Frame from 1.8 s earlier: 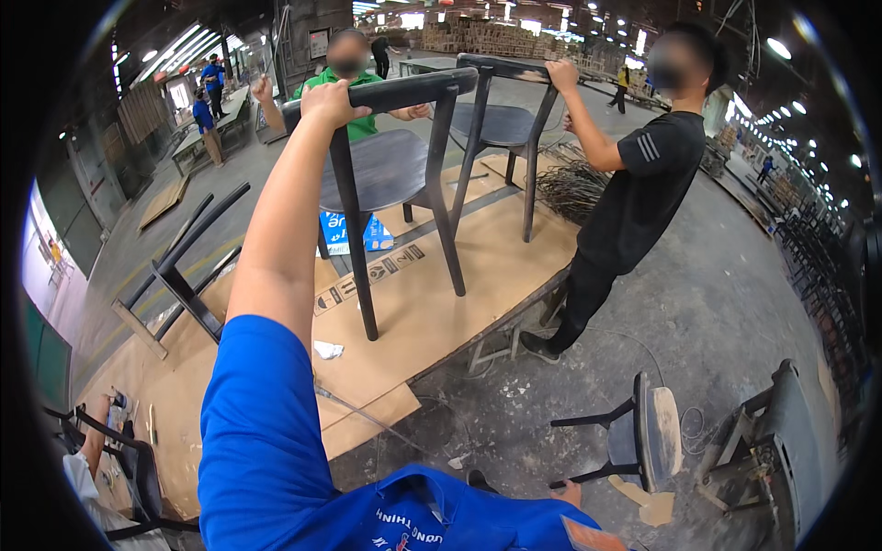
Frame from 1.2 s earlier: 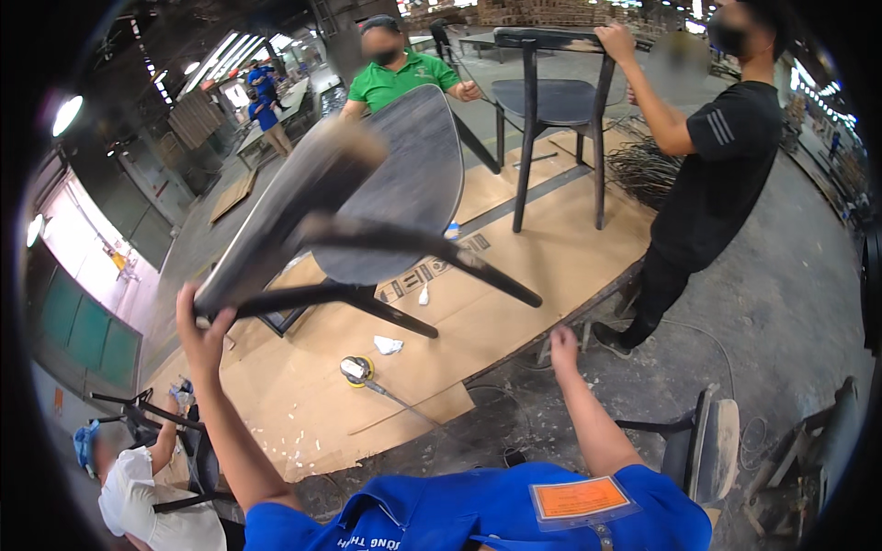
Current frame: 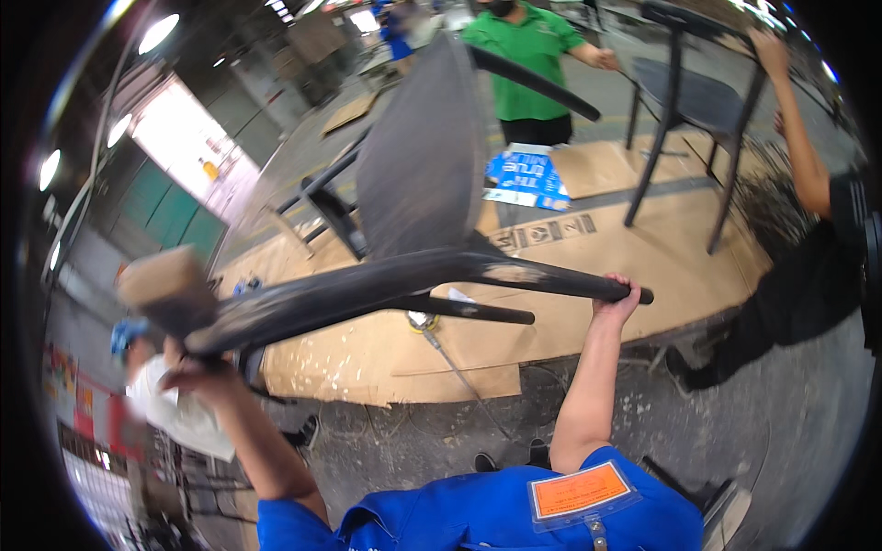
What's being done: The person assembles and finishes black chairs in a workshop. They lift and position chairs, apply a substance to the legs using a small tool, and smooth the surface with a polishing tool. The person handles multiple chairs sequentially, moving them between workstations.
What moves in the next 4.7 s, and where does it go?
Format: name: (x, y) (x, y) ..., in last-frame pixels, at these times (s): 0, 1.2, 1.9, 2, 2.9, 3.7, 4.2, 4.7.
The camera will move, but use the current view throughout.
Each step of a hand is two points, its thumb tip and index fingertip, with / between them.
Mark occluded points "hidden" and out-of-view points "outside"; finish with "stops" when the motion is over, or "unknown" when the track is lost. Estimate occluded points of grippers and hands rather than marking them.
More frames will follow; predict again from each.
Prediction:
black wooden chair: (420, 200) (338, 345) (273, 377) (268, 372) (344, 426) (552, 497) (603, 469) (609, 447)
left hand: (160, 384)/(171, 313) (265, 452)/(290, 432) (309, 481)/(325, 461) (304, 479)/(317, 458) (249, 358)/(268, 336) (496, 474)/(531, 453) (607, 495)/(635, 486) (591, 542)/(618, 525)
right hand: (632, 277)/(626, 282) (267, 70)/(284, 75) (121, 361)/(123, 364) (118, 363)/(123, 364) unknown

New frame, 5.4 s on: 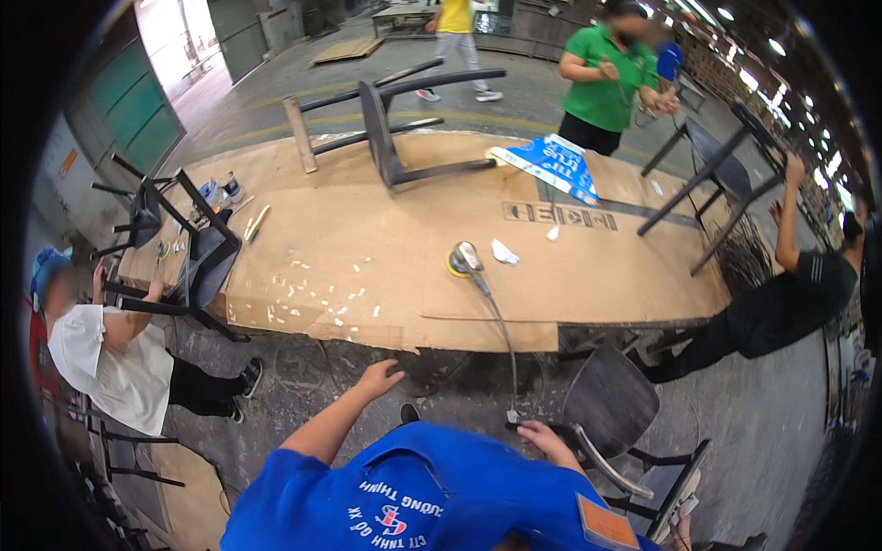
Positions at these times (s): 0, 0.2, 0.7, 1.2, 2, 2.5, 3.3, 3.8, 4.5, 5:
black wooden chair: (379, 131) (379, 131) (379, 131) (377, 133) (352, 166) (350, 207) (351, 259) (334, 270) (330, 277) (273, 315)
left hand: (403, 375)/(394, 362) (351, 389)/(343, 382) (337, 435)/(329, 435) unknown
right hand: (517, 429)/(520, 424) (481, 361)/(487, 353) (379, 98)/(395, 89) (370, 98)/(377, 96) (382, 202)/(378, 188) (405, 263)/(400, 244) (439, 210)/(445, 214) (371, 203)/(379, 199) (358, 253)/(361, 251) (257, 376)/(247, 375)

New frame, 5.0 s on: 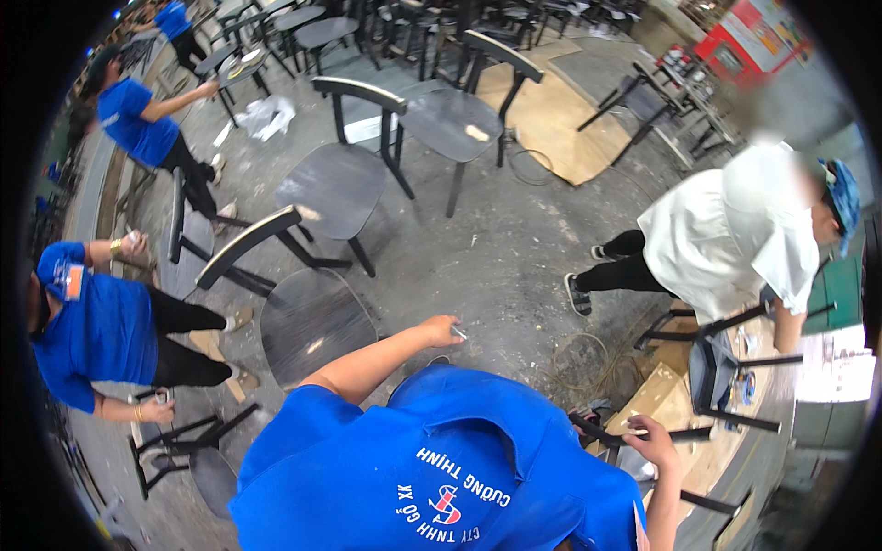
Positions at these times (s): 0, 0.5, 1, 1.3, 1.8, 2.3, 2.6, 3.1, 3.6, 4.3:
black wooden chair: (637, 461) (655, 473) stops
small knife with a pale handle: hidden hidden hidden hidden hidden hidden hidden hidden (745, 344) (726, 363)
left hand: (461, 343)/(457, 322) (489, 265)/(483, 253) (502, 189)/(495, 183) (540, 140)/(536, 137) (618, 135)/(616, 134) (645, 148)/(641, 149) (699, 160)/(700, 163) (767, 206)/(770, 209) (780, 236)/(774, 239) (772, 233)/(766, 235)
right hand: (624, 440)/(632, 422) (590, 341)/(593, 335) (612, 231)/(613, 228) (629, 224)/(631, 227) (665, 190)/(665, 194) (695, 199)/(695, 203) (710, 215)/(709, 221) (733, 274)/(730, 279) (735, 314)/(733, 315) (716, 361)/(712, 362)

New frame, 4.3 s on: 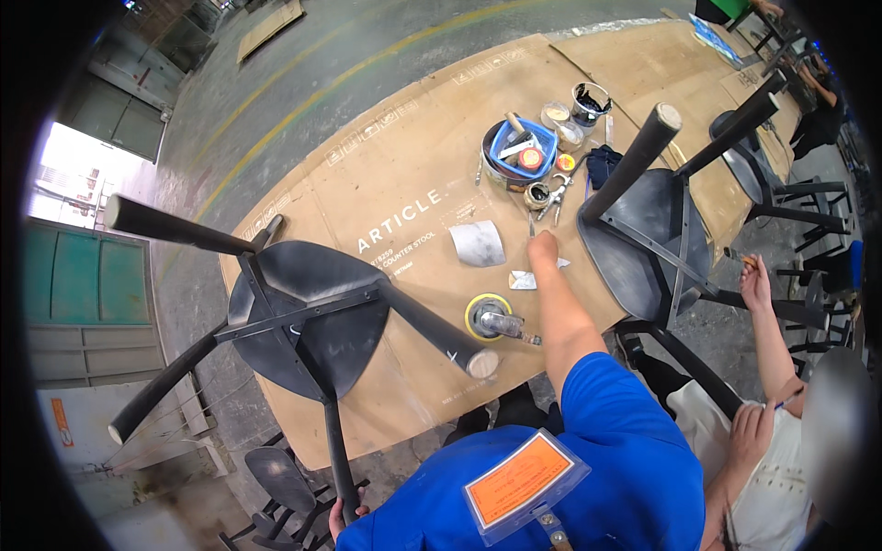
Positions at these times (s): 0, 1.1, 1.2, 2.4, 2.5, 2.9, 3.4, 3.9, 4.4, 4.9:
small knife with a pale handle: (532, 229) (542, 211) (541, 210) (550, 199) (543, 202) (536, 198) (541, 203) (551, 208) (556, 314) (350, 334)
left hand: (333, 498)/(358, 491) (332, 499)/(355, 490) (332, 499)/(355, 490) (334, 504)/(354, 494) (334, 504)/(353, 494) (337, 504)/(352, 493) (335, 502)/(354, 492) (341, 499)/(361, 489) (354, 490)/(368, 482) (356, 489)/(365, 475)
right hand: (537, 239)/(537, 238) (543, 195)/(543, 197) (541, 194)/(541, 196) (553, 198)/(553, 201) (546, 193)/(547, 196) (538, 196)/(539, 196) (545, 206)/(544, 209) (556, 215)/(553, 207) (557, 318)/(554, 309) (368, 333)/(353, 327)

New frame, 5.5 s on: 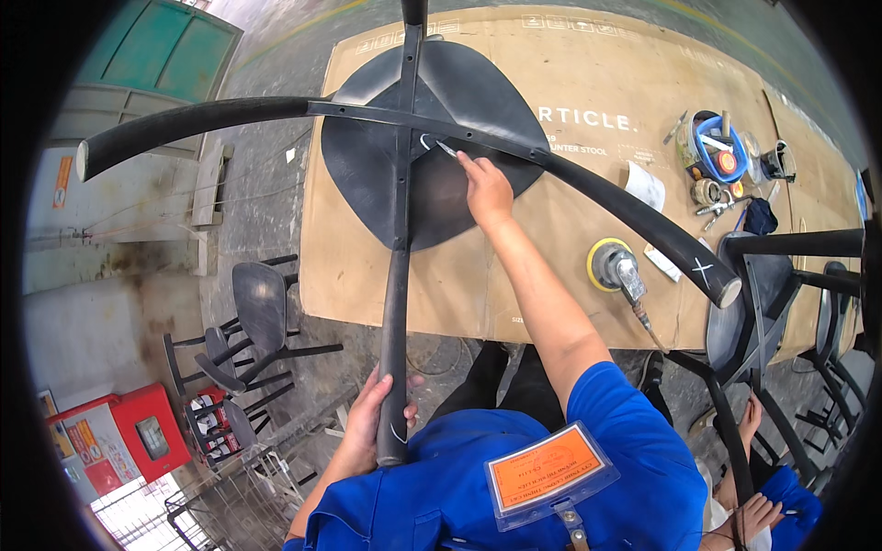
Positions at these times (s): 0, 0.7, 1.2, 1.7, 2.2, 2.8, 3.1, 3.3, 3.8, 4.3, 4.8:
right hand: (472, 177)/(458, 156) (470, 178)/(455, 154) (469, 178)/(453, 150) (474, 178)/(452, 151) (469, 177)/(451, 152) (470, 167)/(451, 148) (463, 169)/(445, 152) (462, 164)/(445, 151) (465, 162)/(447, 149) (463, 164)/(444, 153) (455, 162)/(438, 149)

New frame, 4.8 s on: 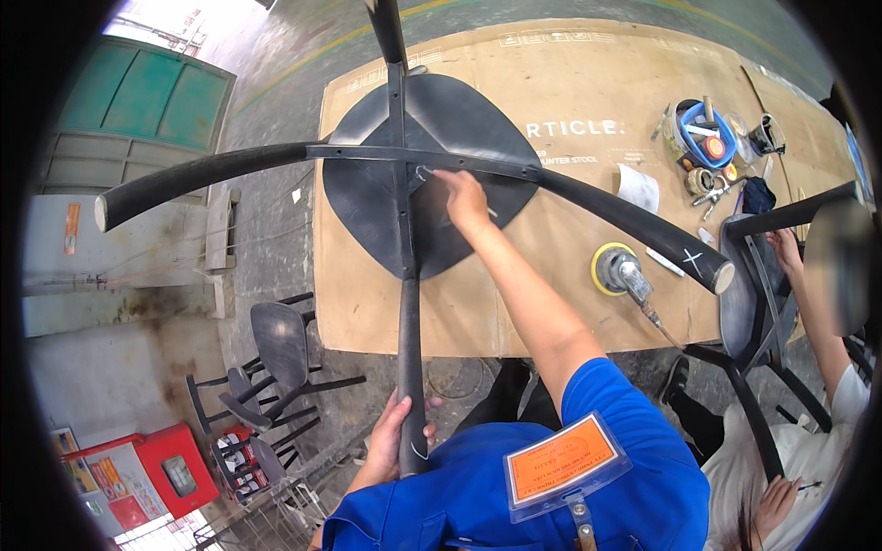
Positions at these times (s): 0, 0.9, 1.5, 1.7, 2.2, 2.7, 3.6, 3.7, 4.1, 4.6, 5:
small knife with a pale handle: (455, 189) (678, 223) (674, 226) (674, 226) (674, 226) (674, 226) (674, 226) (674, 226) (674, 226) hidden hidden
folded white sandpaper: (664, 262) (664, 262) (635, 284) (510, 270) (434, 175) (436, 180) (473, 231) (524, 253) (685, 238) (682, 250) (682, 230)
left hand: (406, 398)/(414, 384) (389, 396)/(402, 393) (400, 397)/(408, 390) (404, 397)/(412, 387) (411, 398)/(418, 381) (413, 397)/(418, 378) (404, 394)/(416, 382) (404, 392)/(418, 383) (408, 389)/(425, 383) (377, 423)/(393, 406) (415, 460)/(386, 419)
right hand: (452, 189)/(434, 179) (675, 230)/(679, 224) (634, 284)/(638, 261) (513, 282)/(511, 253) (435, 195)/(424, 174) (444, 198)/(423, 174) (480, 253)/(471, 230) (530, 267)/(531, 241) (672, 251)/(692, 229) (664, 262)/(681, 245) (662, 245)/(675, 225)

